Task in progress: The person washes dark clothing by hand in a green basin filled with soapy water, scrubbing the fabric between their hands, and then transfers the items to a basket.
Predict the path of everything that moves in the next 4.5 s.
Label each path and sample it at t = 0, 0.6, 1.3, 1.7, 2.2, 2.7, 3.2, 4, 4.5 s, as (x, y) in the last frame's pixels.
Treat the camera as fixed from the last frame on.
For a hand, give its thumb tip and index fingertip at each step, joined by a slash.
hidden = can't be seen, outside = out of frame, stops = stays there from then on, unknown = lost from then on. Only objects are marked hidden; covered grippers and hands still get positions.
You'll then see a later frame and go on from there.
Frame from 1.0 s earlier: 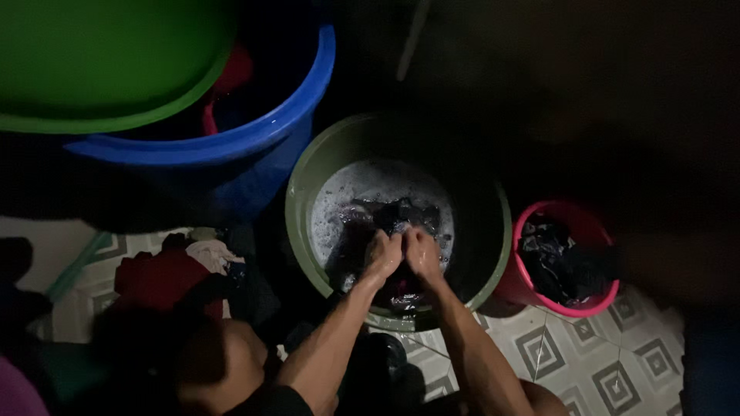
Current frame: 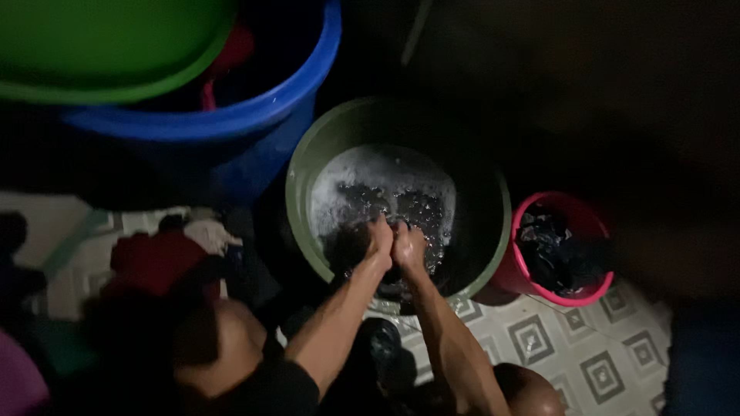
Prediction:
black and red garment: (392, 237) (437, 206) (427, 221) (428, 242) (397, 254) (392, 236) (376, 233) (375, 244) (387, 263)
left hand: (380, 213)/(384, 218) (423, 233)/(402, 177) (445, 223)/(450, 192) (396, 231)/(440, 241) (382, 239)/(381, 230) (397, 245)/(391, 259) (373, 222)/(394, 240) (380, 253)/(370, 257) (395, 241)/(394, 257)
right hand: (398, 214)/(400, 221) (454, 186)/(457, 169) (405, 243)/(429, 202) (420, 235)/(413, 218) (396, 246)/(404, 231) (404, 211)/(405, 216) (386, 217)/(382, 219) (388, 235)/(386, 222) (393, 226)/(404, 218)

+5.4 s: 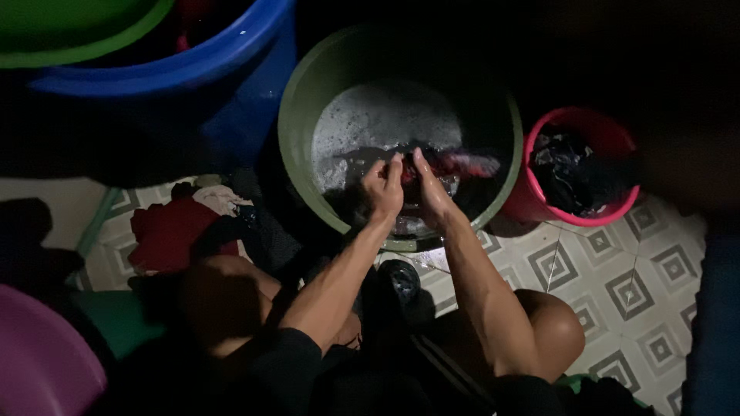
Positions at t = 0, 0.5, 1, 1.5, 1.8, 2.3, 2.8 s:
black and red garment: (416, 168) (422, 179) (417, 186) (450, 177) (461, 154) (564, 277) outside
left hand: (398, 157)/(399, 172) (404, 171)/(385, 173) (391, 179)/(393, 186) (424, 172)/(416, 178) (429, 164)/(431, 157) (553, 231)/(553, 228) outside
right hand: (420, 152)/(399, 161) (432, 163)/(418, 179) (415, 175)/(404, 176) (460, 147)/(446, 157) (430, 174)/(447, 184) (578, 321)/(597, 288) outside

